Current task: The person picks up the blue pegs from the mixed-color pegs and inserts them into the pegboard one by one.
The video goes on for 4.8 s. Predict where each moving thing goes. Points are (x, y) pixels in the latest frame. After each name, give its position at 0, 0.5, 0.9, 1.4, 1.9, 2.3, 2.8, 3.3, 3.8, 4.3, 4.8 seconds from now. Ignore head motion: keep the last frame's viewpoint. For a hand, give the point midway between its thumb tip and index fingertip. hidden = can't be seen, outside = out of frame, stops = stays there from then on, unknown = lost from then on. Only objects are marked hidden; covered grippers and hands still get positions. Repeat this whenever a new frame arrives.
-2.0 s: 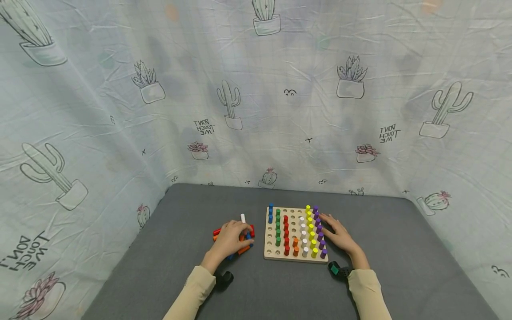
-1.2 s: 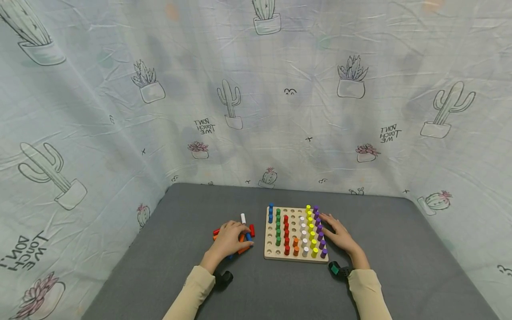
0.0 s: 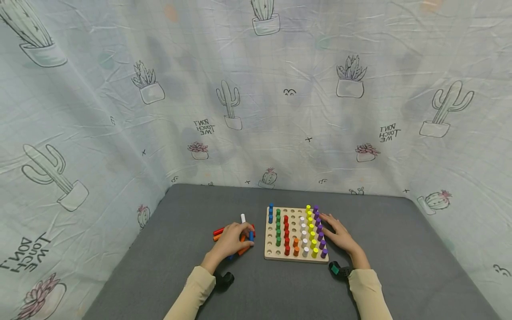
blue wooden peg: (251, 236) (252, 235) (252, 233) (256, 229) (258, 226) (261, 225) (264, 224) (267, 223) stops
left hand: (251, 240) (251, 238) (251, 235) (255, 231) (258, 228) (260, 226) (264, 225) (266, 225) stops

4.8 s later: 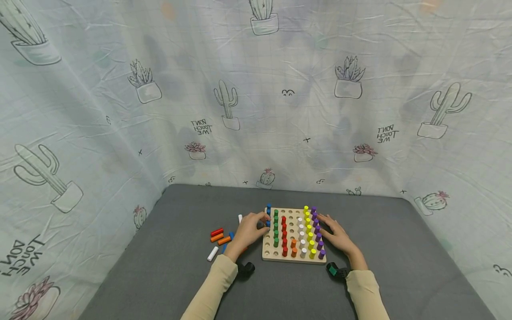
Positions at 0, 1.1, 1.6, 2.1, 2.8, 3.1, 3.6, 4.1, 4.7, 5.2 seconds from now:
left hand: (268, 226) (263, 227) (257, 228) (250, 230) (241, 234) (239, 236) (235, 239) stops

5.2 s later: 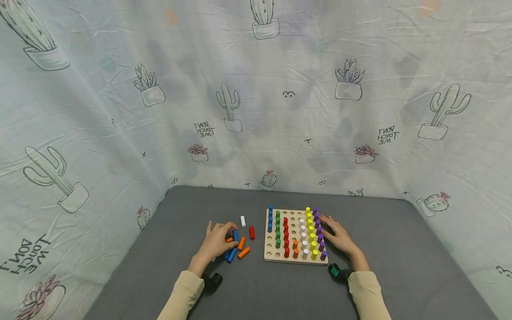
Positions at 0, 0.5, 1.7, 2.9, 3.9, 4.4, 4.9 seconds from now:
blue wooden peg: (235, 236) (235, 235) (238, 229) (251, 223) (260, 223) (264, 224) (267, 226)
left hand: (235, 239) (234, 238) (236, 231) (250, 225) (259, 225) (264, 226) (267, 229)

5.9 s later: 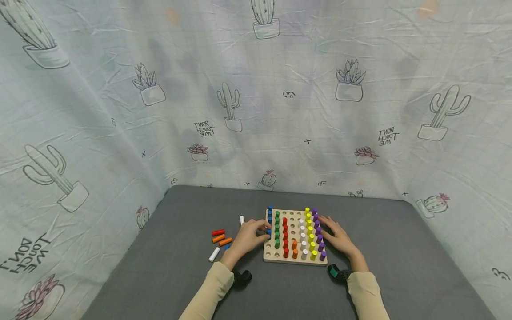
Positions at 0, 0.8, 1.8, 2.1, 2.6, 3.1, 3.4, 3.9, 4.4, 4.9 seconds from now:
left hand: (269, 234) (263, 234) (248, 237) (244, 239) (237, 241) (233, 247) (233, 250) (233, 256) stops

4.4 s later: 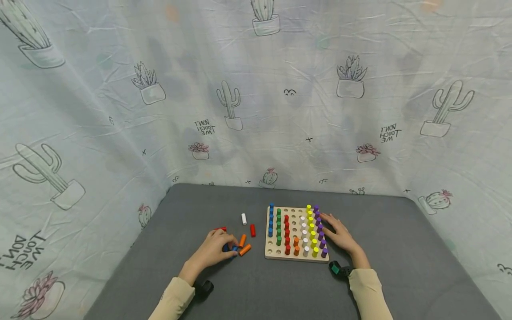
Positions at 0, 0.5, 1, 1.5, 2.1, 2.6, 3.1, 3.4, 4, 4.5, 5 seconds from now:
blue wooden peg: (234, 249) (235, 249) (236, 246) (241, 244) (249, 238) (256, 235) (259, 233) (262, 233) (267, 236) (269, 237) (270, 239)
left hand: (235, 254) (234, 253) (235, 249) (241, 245) (247, 242) (255, 237) (259, 236) (261, 236) (265, 239) stops

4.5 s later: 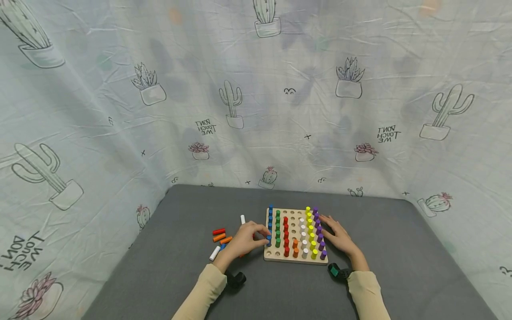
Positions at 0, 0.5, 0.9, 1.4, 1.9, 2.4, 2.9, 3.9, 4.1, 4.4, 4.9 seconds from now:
left hand: (267, 241) (267, 242) (267, 242) (264, 242) (257, 242) (250, 243) (243, 243) (229, 249) (227, 249) (224, 251) (222, 253)

